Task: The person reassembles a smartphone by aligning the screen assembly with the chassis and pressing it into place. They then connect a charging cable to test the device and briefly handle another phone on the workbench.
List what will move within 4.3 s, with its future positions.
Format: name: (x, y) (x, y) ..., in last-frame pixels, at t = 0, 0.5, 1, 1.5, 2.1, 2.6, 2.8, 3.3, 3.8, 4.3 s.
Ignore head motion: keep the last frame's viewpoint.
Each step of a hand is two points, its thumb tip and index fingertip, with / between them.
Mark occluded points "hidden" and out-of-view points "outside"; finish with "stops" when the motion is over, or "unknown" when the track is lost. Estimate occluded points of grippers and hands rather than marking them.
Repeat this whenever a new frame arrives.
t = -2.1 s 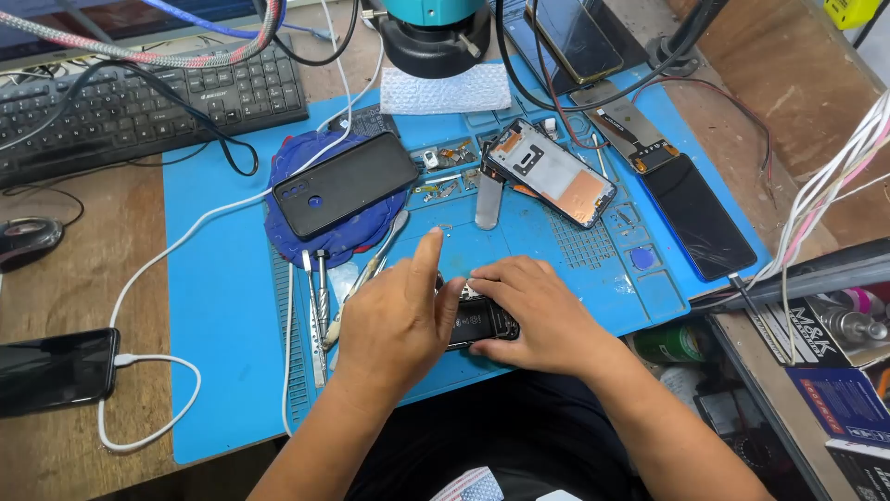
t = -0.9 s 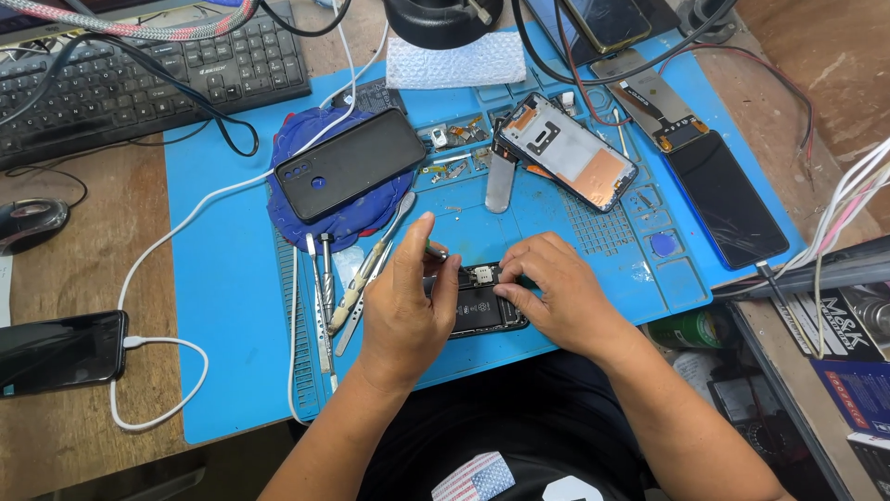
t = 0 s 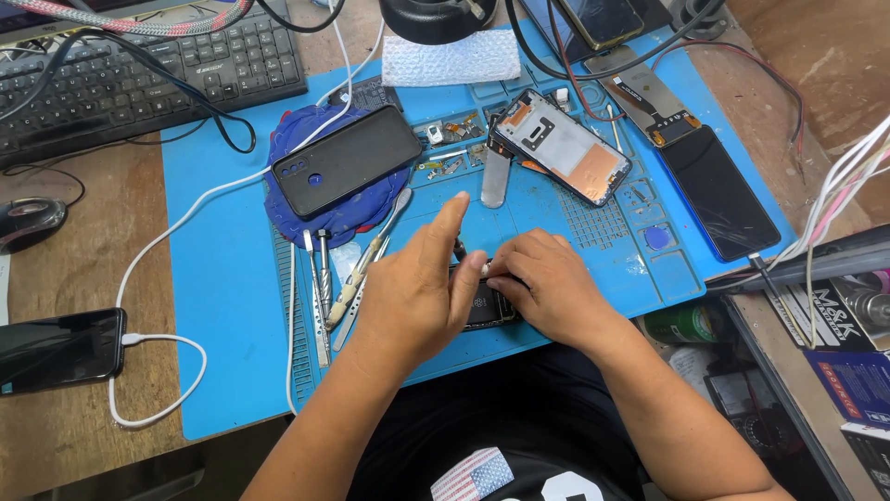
green-capped precision screwdriver: (460, 255) (445, 252) (440, 259) hidden hidden (451, 262) (430, 249) (430, 250) (277, 330) (273, 335)
open phone chassis with battery: (476, 299) (469, 299) (469, 299) (484, 298) (483, 298) (482, 299) (467, 299) (466, 299) (452, 299) (452, 299)
left hand: (479, 258)/(463, 195) (450, 254)/(421, 200) (450, 264)/(429, 211) (458, 271)/(459, 226) (488, 280)/(478, 208) (467, 272)/(453, 206) (446, 258)/(421, 201) (452, 255)/(413, 198) (288, 333)/(226, 299) (280, 339)/(220, 304)
right hand: (490, 279)/(496, 276) (487, 269)/(486, 268) (494, 265)/(488, 267) (488, 268)/(484, 271) (496, 276)/(490, 277) (491, 271)/(489, 272) (492, 269)/(489, 271) (491, 270)/(485, 272) (456, 192)/(462, 198) (475, 210)/(467, 204)

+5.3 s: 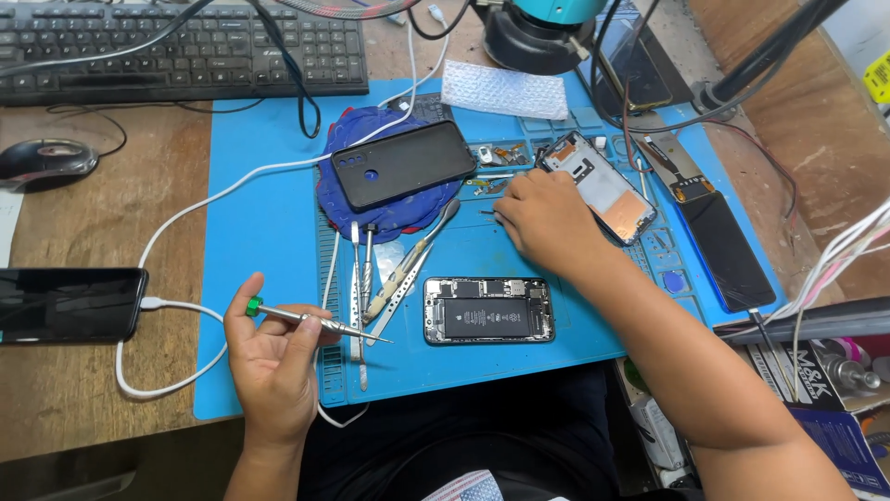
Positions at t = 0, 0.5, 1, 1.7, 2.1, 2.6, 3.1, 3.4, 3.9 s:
green-capped precision screwdriver: (311, 321) (267, 304) (263, 275) (265, 269) (266, 266) (265, 268) (292, 314) stops
black smartphone body: (61, 306) (61, 306) (61, 306) (61, 306) (61, 306) (61, 306) (61, 306) (96, 304) (76, 323)
black phone screen assembly: (61, 306) (61, 306) (61, 306) (61, 306) (61, 306) (61, 306) (61, 306) (96, 304) (76, 323)
left hand: (310, 321)/(260, 276) (272, 309)/(253, 249) (277, 310)/(265, 253) (279, 303)/(270, 266) (281, 301)/(269, 266) (281, 304)/(268, 267) (41, 334)/(26, 281) outside outside
right hand: (498, 215)/(500, 212) (516, 304)/(514, 305) (526, 305)/(525, 296) (513, 300)/(516, 301) (513, 297)/(514, 298) (516, 297)/(518, 299) (503, 330)/(510, 329) (235, 356)/(208, 288) (106, 362)/outside

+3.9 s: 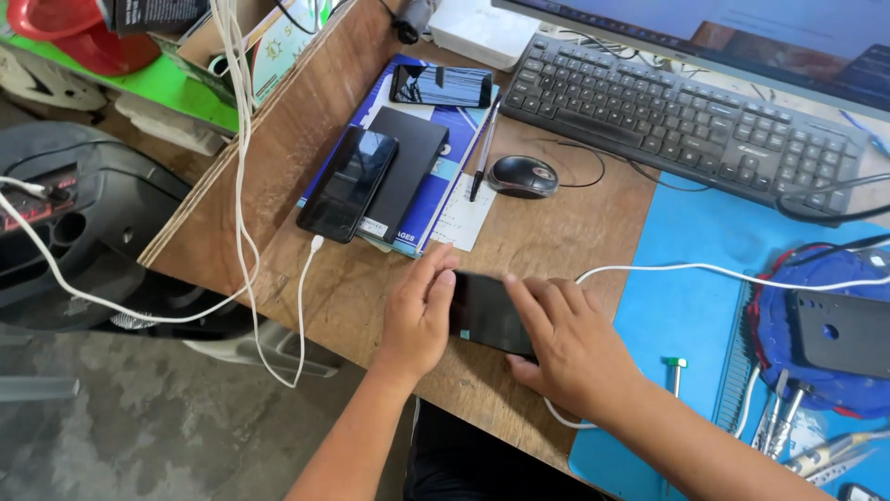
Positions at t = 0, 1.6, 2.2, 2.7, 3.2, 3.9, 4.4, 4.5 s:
open phone chassis with battery: (859, 493) (859, 493) (859, 493) outside outside outside stops
black smartphone body: (501, 315) (498, 333) (424, 327) outside outside outside outside outside
black phone screen assembly: (501, 315) (498, 333) (430, 328) outside outside outside outside outside
white charging cable: (587, 274) (579, 280) (550, 265) stops
left hand: (445, 275)/(452, 245) (480, 371)/(481, 291) (416, 342)/(440, 306) outside outside outside outside outside
right hand: (513, 361)/(507, 276) (570, 367)/(566, 301) (757, 410)/(774, 342) outside outside outside outside outside

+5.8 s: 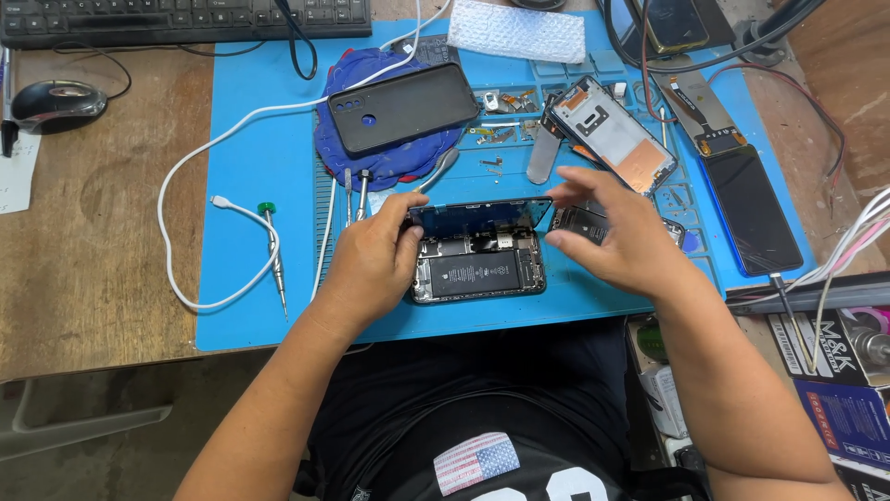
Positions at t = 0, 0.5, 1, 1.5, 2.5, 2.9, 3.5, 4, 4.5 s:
black phone screen assembly: (480, 218) (476, 212) (474, 217) (475, 216) (469, 197) (340, 192) (337, 212) (339, 211) (308, 214)
left hand: (409, 231)/(425, 205) (411, 229)/(418, 189) (409, 231)/(418, 191) (409, 230)/(417, 193) (401, 222)/(407, 199) (295, 244)/(277, 223) (287, 261)/(271, 245) (291, 262)/(271, 243) (273, 262)/(245, 250)
right hand: (554, 235)/(559, 173) (485, 253)/(483, 246) (480, 256)/(476, 246) (487, 251)/(482, 240) (541, 265)/(546, 256) (506, 258)/(508, 256) (501, 255)/(502, 256) (502, 289)/(493, 235) (507, 292)/(472, 221)

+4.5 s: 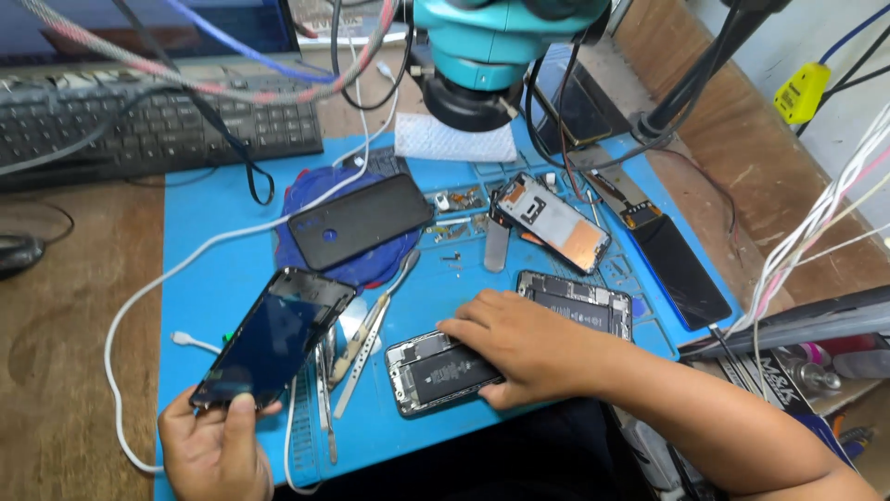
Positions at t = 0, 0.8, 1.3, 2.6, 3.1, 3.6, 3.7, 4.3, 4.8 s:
open phone chassis with battery: (574, 308) (574, 308) (574, 305) (453, 357) stops
black smartphone body: (452, 367) (449, 140) (457, 145) stops
black phone screen assembly: (274, 338) (263, 350) (269, 333) (454, 318) (445, 307) (449, 306) (448, 304) (447, 302) (452, 310)
left hand: (241, 397)/(208, 388) (239, 388)/(253, 403) (239, 387)/(202, 382) (387, 332)/(398, 326) (383, 323)/(389, 302) (384, 320)/(392, 303) (387, 322)/(392, 301) (387, 326)/(392, 308) (397, 343)/(392, 323)
right hand: (485, 390)/(441, 325) (469, 182)/(469, 138) (600, 349)/(598, 274) (473, 340)/(466, 336) (466, 338)/(459, 336) (467, 334)/(454, 331) (468, 335)/(454, 330) (499, 334)/(504, 321) (508, 304)/(497, 296)

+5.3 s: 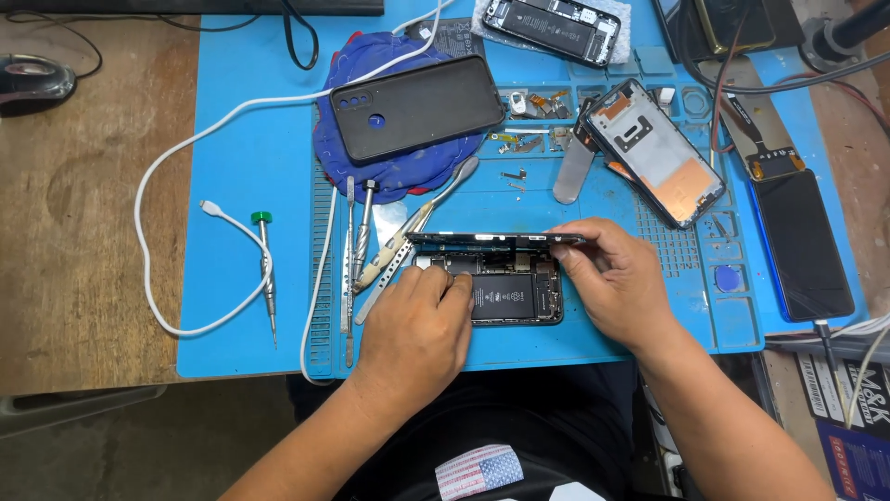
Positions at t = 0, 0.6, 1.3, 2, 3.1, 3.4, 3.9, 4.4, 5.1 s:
left hand: (464, 298)/(466, 280) (473, 308)/(481, 271) (484, 304)/(485, 269) (482, 299)/(480, 272) (492, 311)/(487, 273) (484, 305)/(485, 270) (503, 312)/(480, 274) (494, 301)/(479, 277) (485, 297)/(479, 274)
right hand: (562, 247)/(558, 236) (564, 259)/(553, 254) (564, 260)/(553, 253) (562, 257)/(552, 249) (562, 257)/(554, 252) (563, 257)/(555, 251) (562, 255)/(553, 248) (563, 254)/(551, 248) (549, 267)/(551, 272)

